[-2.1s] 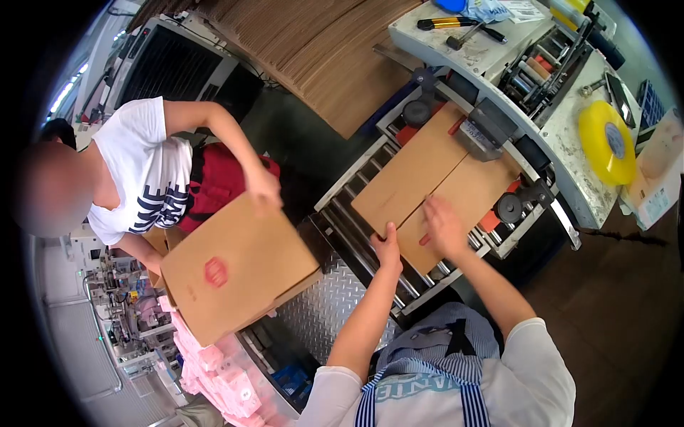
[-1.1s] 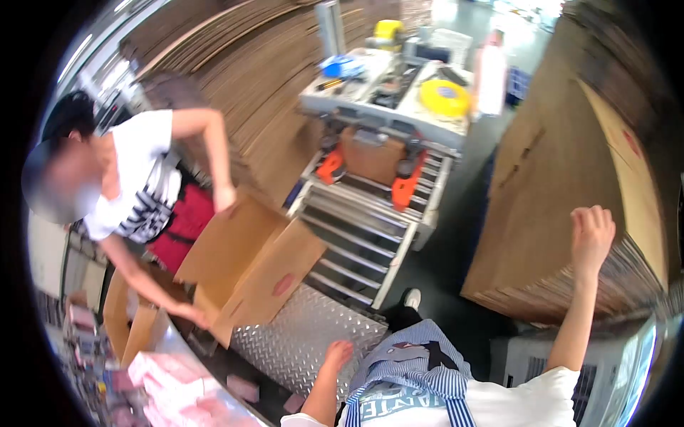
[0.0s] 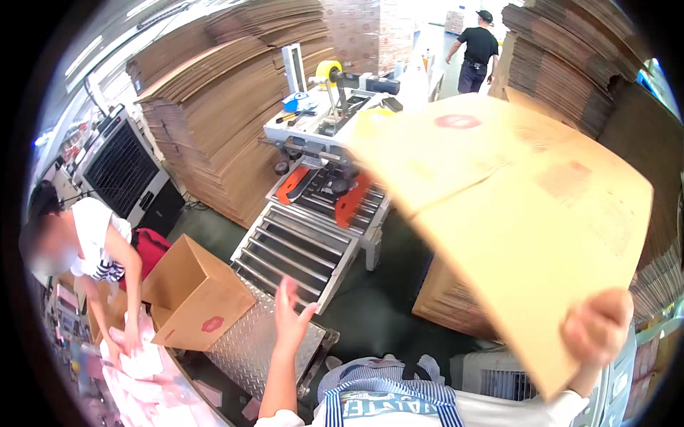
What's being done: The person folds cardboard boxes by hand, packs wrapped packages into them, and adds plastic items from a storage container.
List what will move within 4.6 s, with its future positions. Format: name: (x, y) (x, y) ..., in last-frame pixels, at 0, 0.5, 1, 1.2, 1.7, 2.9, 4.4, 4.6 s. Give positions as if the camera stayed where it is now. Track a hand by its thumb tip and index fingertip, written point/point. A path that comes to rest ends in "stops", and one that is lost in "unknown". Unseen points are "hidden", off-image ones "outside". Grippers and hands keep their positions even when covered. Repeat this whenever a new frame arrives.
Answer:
cardboard box: (513, 208) (270, 332) (235, 332) (238, 315) (250, 325) (268, 315) (244, 376) (249, 371)
left hand: (310, 306)/(290, 285) (234, 376)/(225, 376) (231, 383)/(229, 392) (253, 386)/(242, 392) (237, 353)/(246, 350) (217, 369)/(230, 364) outside outside
right hand: (572, 319)/(575, 317) (324, 278)/(317, 259) (270, 276)/(269, 260) (286, 269)/(297, 260) (275, 337)/(270, 319) (279, 267)/(285, 271) (214, 411)/(211, 401) outside/(193, 418)

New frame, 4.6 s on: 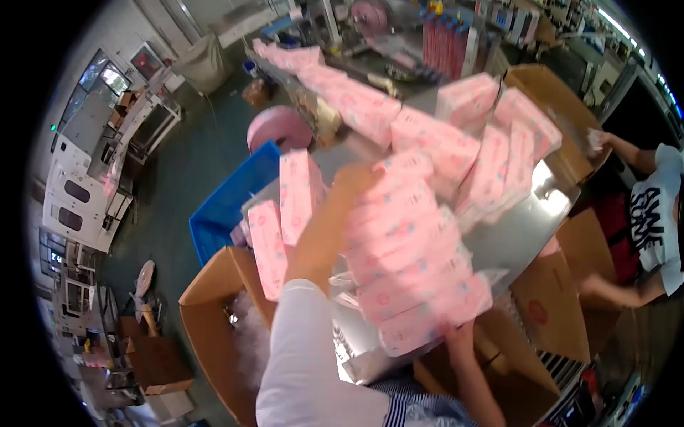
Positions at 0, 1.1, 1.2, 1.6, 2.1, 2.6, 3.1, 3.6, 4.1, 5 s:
row of five pink tissue packs: (408, 254) (408, 283) (412, 298) (474, 391) (481, 369) (480, 363) (480, 357) stops
clear plastic items: hidden hidden hidden hidden hidden hidden hidden (294, 365) (288, 362) (478, 379)
left hand: (380, 171)/(371, 166) (315, 241)/(325, 240) (313, 246)/(322, 241) (464, 336)/(465, 328) (477, 350)/(466, 333) (456, 372)/(461, 348) (326, 330)/(325, 326) (304, 366)/(292, 358) (298, 370)/(294, 366) (468, 382)/(470, 372)
right hand: (444, 320)/(466, 299) (495, 285)/(485, 278) (516, 302)/(498, 295) (558, 390)/(545, 386) (513, 381)/(516, 377) (478, 394)/(491, 385) (462, 391)/(459, 385) (460, 369)/(459, 366) (451, 371)/(448, 368) (498, 384)/(502, 367)

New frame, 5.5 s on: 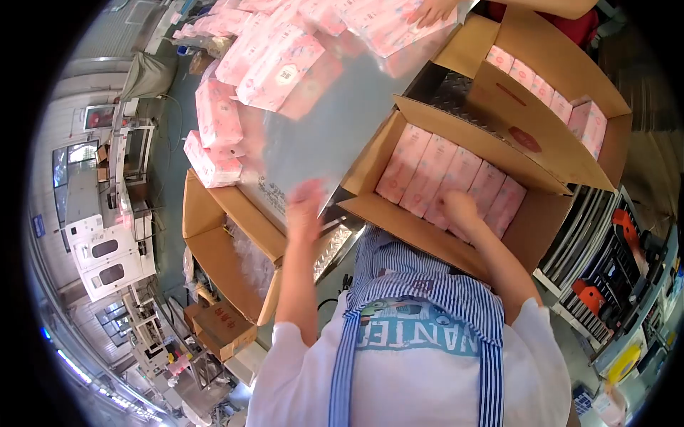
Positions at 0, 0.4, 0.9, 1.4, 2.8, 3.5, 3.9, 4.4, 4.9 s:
clear plastic items: (454, 194) (481, 187) hidden hidden hidden hidden hidden hidden hidden
pair of pink tissue packs: (273, 64) (273, 64) (273, 64) (298, 68) (428, 196) (405, 167) stops
row of three pink tissue packs: hidden hidden hidden hidden (271, 73) (270, 80) (243, 125) (261, 115) (268, 105)
left hand: (315, 198)/(311, 185) (265, 256)/(265, 256) (248, 240)/(245, 236) (289, 51)/(285, 42) (400, 174)/(403, 149) (278, 54)/(252, 51) (250, 157)/(232, 131) (244, 141)/(257, 138) (241, 134)/(257, 124)
right hand: (434, 205)/(434, 201) (472, 195)/(468, 189) (455, 219)/(456, 216) (433, 213)/(433, 208) (450, 197)/(468, 185) (382, 157)/(387, 138) (285, 115)/(277, 94) (310, 68)/(321, 37) (321, 67)/(324, 63)

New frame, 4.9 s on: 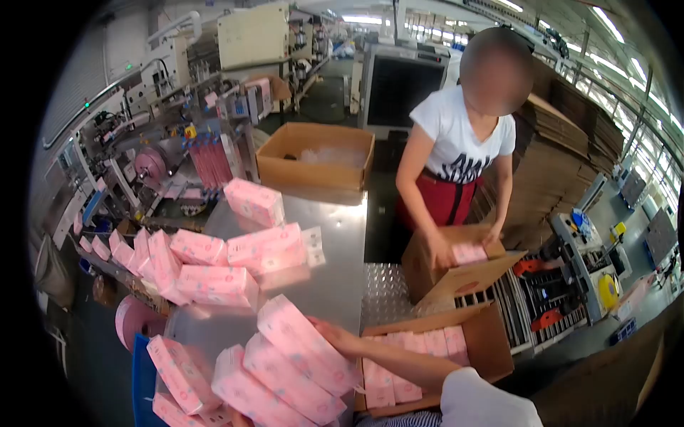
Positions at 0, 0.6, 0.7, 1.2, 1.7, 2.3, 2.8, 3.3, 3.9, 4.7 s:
cardboard box: (433, 358) (433, 358) (433, 358) (433, 358) (442, 355) (461, 358) (473, 352) (472, 356) (467, 338) (534, 288)
row of three pink tissue packs: (283, 368) (439, 355) (465, 355) (472, 347) (521, 334) (521, 334) (521, 334) hidden hidden hidden
left hand: (232, 398)/(238, 386) (399, 339)/(410, 343) (413, 342)/(423, 347) (428, 374)/(422, 363) (444, 365)/(439, 356) (419, 372)/(400, 364) (450, 364)/(437, 343) (438, 369)/(423, 364) (436, 358)/(426, 358) (513, 295)/(504, 297)
right hand: (317, 327)/(305, 321) (496, 345)/(482, 335) (514, 340)/(498, 337) (463, 349)/(466, 331) (507, 344)/(506, 336) (500, 364)/(506, 353) (488, 349)/(493, 339) (479, 359)/(485, 349) (506, 306)/(510, 303) (555, 278)/(555, 270)

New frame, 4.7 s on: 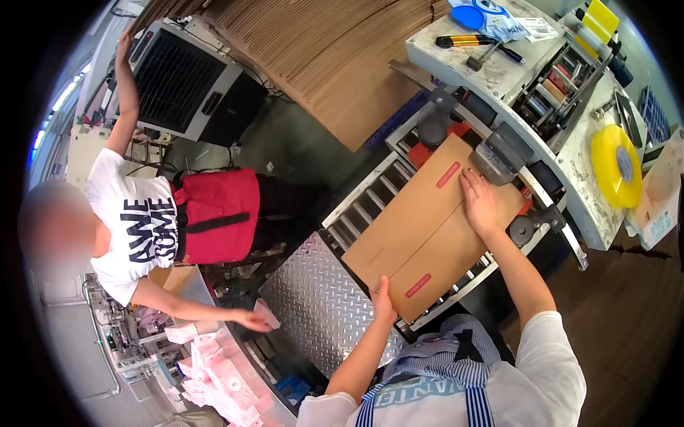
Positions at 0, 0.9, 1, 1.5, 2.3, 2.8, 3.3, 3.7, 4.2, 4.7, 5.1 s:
cardboard box: (433, 226) (478, 190) (492, 190) (492, 190) hidden hidden hidden hidden hidden hidden hidden
cardboard box: hidden hidden hidden hidden hidden outside outside outside outside (310, 418) outside
left hand: (383, 279)/(382, 273) (421, 276)/(409, 271) (397, 312)/(392, 307) (345, 357)/(347, 354) (392, 384)/(394, 379) outside outside (283, 422)/(267, 411) (252, 415)/(252, 414) (298, 389)/(297, 381) (313, 419)/(306, 413)
right hand: (467, 194)/(463, 176) (474, 241)/(476, 220) (476, 262)/(480, 243) unknown

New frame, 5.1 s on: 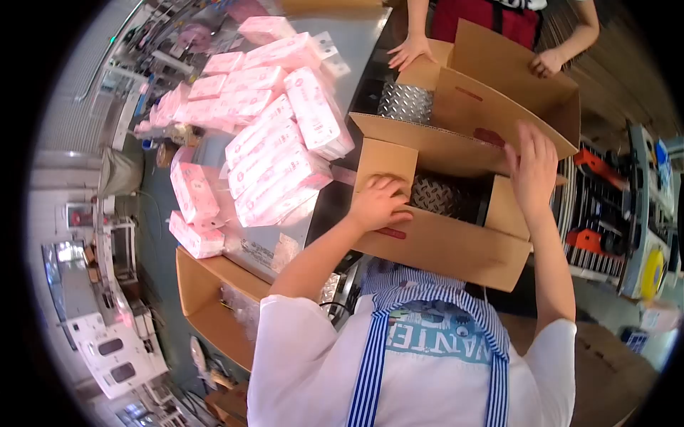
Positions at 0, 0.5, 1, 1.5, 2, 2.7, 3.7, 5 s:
cardboard box: (444, 203) (423, 207) (504, 207) (440, 202) (463, 213) (309, 146) stops
row of three pink tissue packs: (273, 171) (273, 171) (273, 171) (273, 171) (273, 171) (253, 165) (372, 192) (329, 162)
pair of pink tissue packs: hidden hidden hidden hidden hidden (194, 135) (194, 135) (230, 150)
left hand: (404, 218)/(401, 203) (358, 163)/(350, 139) (396, 172)/(407, 175) (331, 179)/(342, 182) (361, 197)/(352, 192) (261, 139)/(246, 125) (326, 162)/(327, 186) (229, 128)/(225, 137)
right hand: (504, 169)/(509, 149) (509, 218)/(503, 221) (571, 245)/(559, 239) (516, 228)/(540, 201) (545, 248)/(547, 241) (281, 215)/(287, 204) (436, 170)/(432, 176) (274, 185)/(277, 177)

